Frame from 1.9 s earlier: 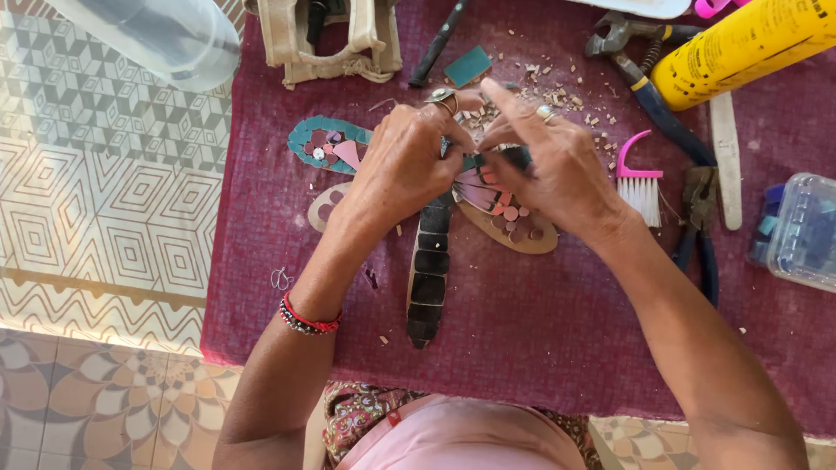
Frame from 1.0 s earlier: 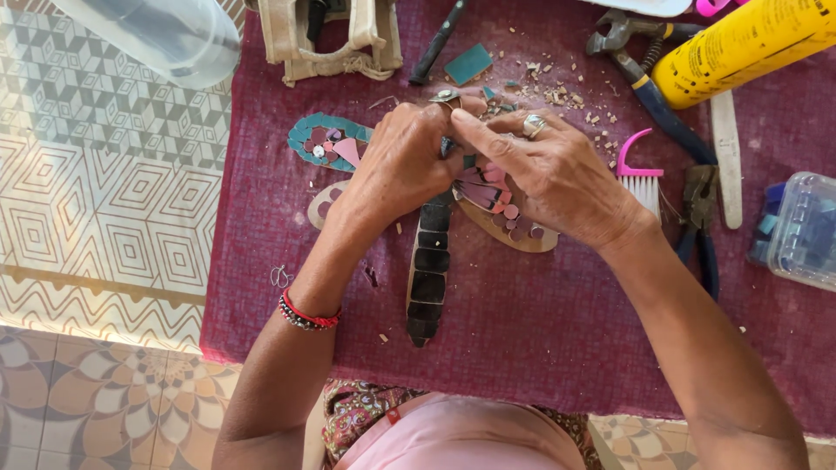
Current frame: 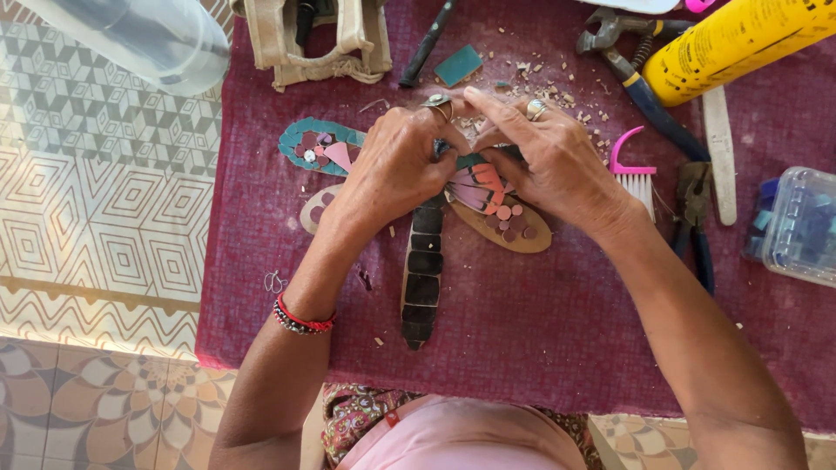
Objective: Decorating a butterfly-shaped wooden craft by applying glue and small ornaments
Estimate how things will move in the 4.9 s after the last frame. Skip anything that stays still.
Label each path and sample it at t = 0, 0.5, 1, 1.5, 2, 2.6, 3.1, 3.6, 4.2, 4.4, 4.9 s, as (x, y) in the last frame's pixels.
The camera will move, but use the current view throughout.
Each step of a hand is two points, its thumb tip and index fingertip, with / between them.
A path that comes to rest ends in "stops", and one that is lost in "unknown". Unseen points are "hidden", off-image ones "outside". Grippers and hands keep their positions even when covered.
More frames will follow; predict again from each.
left hand: (443, 160)/(473, 157) (443, 154)/(468, 155) (450, 150)/(474, 153) (444, 160)/(474, 153) (445, 162)/(469, 164) (444, 156)/(476, 152) (441, 162)/(486, 148) (439, 151)/(481, 96) (437, 156)/(472, 154) (437, 157)/(472, 152) (434, 146)/(478, 93)
right hand: (484, 152)/(471, 93) (492, 128)/(493, 110) (510, 154)/(493, 83) (524, 159)/(472, 107) (536, 168)/(472, 104) (542, 135)/(505, 70) (529, 169)/(483, 98) (550, 135)/(513, 68) (523, 165)/(476, 102) (523, 165)/(480, 99) (528, 137)/(498, 125)

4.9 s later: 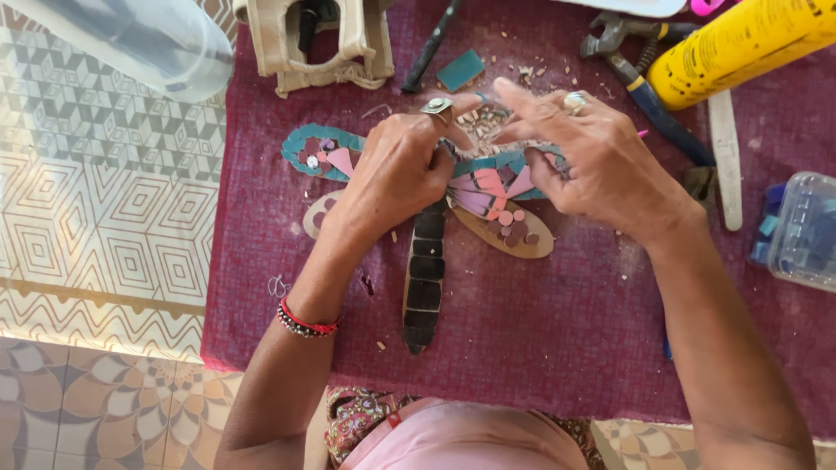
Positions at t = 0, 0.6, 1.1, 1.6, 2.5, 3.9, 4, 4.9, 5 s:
left hand: (434, 153)/(478, 100) (385, 97)/(393, 43) (444, 175)/(466, 141) (432, 189)/(461, 141) (420, 183)/(441, 135) (435, 193)/(458, 143) (429, 187)/(446, 135) (469, 163)/(480, 104) (469, 164)/(480, 103)
right hand: (529, 145)/(498, 134) (484, 157)/(492, 75) (488, 156)/(491, 82) (482, 160)/(490, 79) (492, 150)/(505, 66) (501, 145)/(512, 58) (511, 141)/(518, 59) (500, 163)/(503, 88) (495, 166)/(504, 86)

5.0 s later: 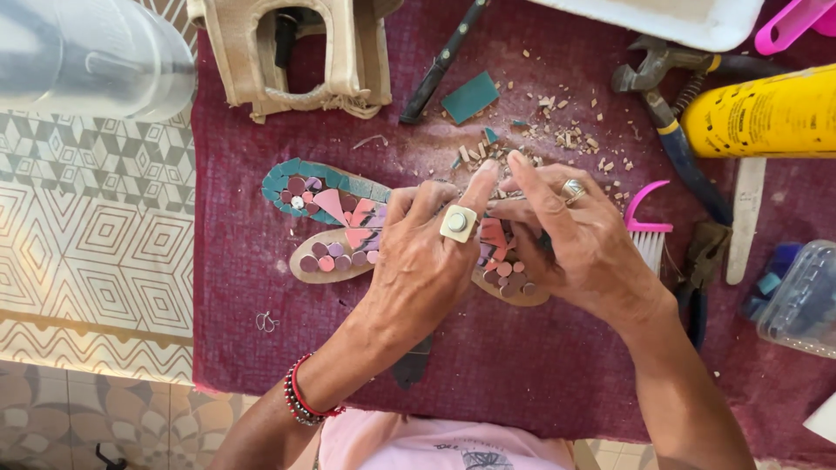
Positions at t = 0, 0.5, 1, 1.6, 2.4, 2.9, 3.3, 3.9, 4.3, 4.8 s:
left hand: (471, 221)/(489, 168) (459, 228)/(476, 150) (465, 224)/(478, 156) (461, 224)/(481, 150) (421, 200)/(446, 140) (494, 229)/(486, 191) (490, 230)/(473, 205) (491, 222)/(478, 206) (489, 222)/(476, 207) (496, 221)/(478, 206)
right hand: (499, 227)/(519, 161) (499, 227)/(516, 161) (501, 221)/(513, 166) (512, 218)/(521, 161) (575, 182)/(610, 129) (539, 239)/(536, 217) (498, 276)/(513, 269) (489, 275)/(507, 262) (486, 269)/(509, 261) (525, 258)/(541, 251)

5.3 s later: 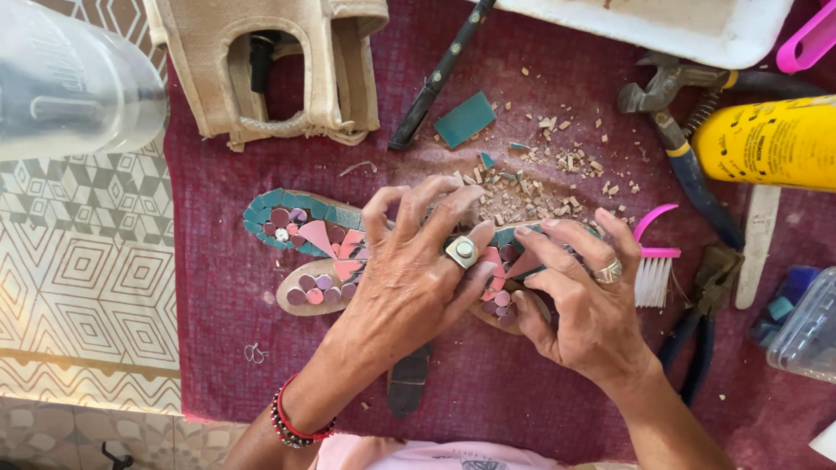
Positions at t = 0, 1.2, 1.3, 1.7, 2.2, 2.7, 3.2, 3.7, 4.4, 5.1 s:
small teal tile piece: (455, 248) (455, 248) (455, 248) (455, 248) (455, 248) (468, 248) (480, 248) (494, 248) (485, 201) (468, 192)
left hand: (495, 262)/(490, 230) (495, 265)/(487, 234) (497, 264)/(491, 230) (411, 204)/(418, 187) (465, 224)/(459, 203) (522, 258)/(470, 272) (525, 259)/(475, 270) (528, 256)/(517, 250) (483, 215)/(483, 190) (470, 210)/(461, 187)
right hand: (515, 292)/(529, 281) (561, 283)/(562, 265) (567, 273)/(571, 262) (793, 240)/(757, 147) (783, 203)/(791, 150) (663, 260)/(663, 241) (676, 276)/(670, 260) (708, 254)/(716, 235) (681, 261)/(682, 248) (773, 248)/(794, 228)

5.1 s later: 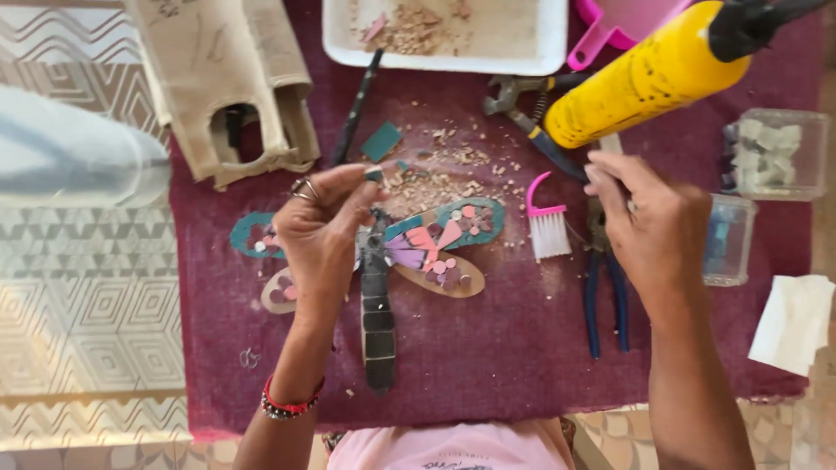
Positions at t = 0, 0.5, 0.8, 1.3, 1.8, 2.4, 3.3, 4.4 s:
flat whitish file: (613, 149) (613, 161) (619, 151) (747, 194) (453, 169) (425, 166) (408, 163) (409, 165)
small teal tile piece: (374, 175) (431, 179) (438, 182) (441, 178) (421, 173) hidden hidden hidden
left hand: (375, 184)/(366, 171) (435, 189)/(413, 163) (443, 192)/(421, 168) (440, 187)/(440, 176) (432, 181)/(398, 142) (410, 185)/(347, 122) (410, 177)/(315, 107) (408, 180)/(324, 98)
right hand: (588, 173)/(591, 156) (622, 168)/(632, 151) (612, 159)/(630, 146) (774, 186)/(782, 141) (467, 186)/(446, 156) (440, 182)/(421, 167) (423, 179)/(403, 165) (426, 184)/(408, 167)

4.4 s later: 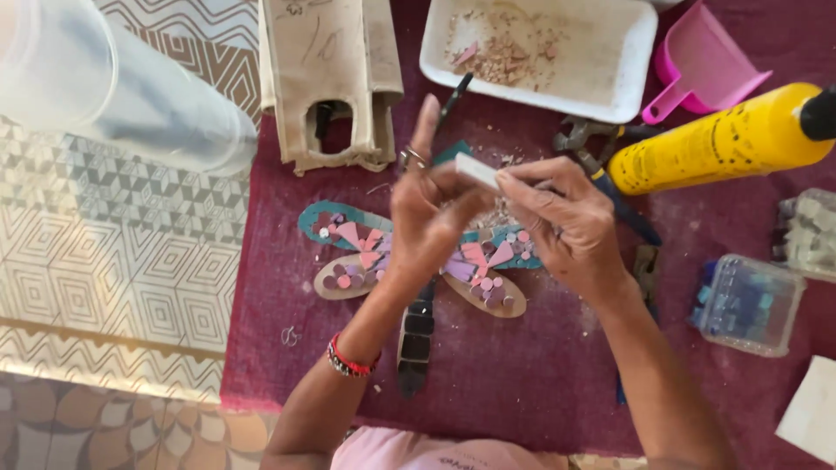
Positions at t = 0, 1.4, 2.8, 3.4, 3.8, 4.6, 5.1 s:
flat whitish file: (494, 179) (610, 217) (495, 177) (491, 164) (503, 182) (487, 176) (490, 174)
small teal tile piece: hidden (483, 177) (458, 158) (491, 175) (462, 159) hidden hidden
left hand: (489, 193)/(429, 105) (476, 183)/(483, 161) (459, 168)/(460, 160) (491, 189)/(493, 176) (461, 168)/(463, 164) (485, 190)/(485, 187) (483, 186)/(485, 185)
right hand: (506, 200)/(494, 181) (615, 238)/(618, 217) (511, 199)/(498, 184) (507, 188)/(495, 172) (514, 206)/(506, 187) (501, 203)/(490, 182) (505, 200)/(494, 179)

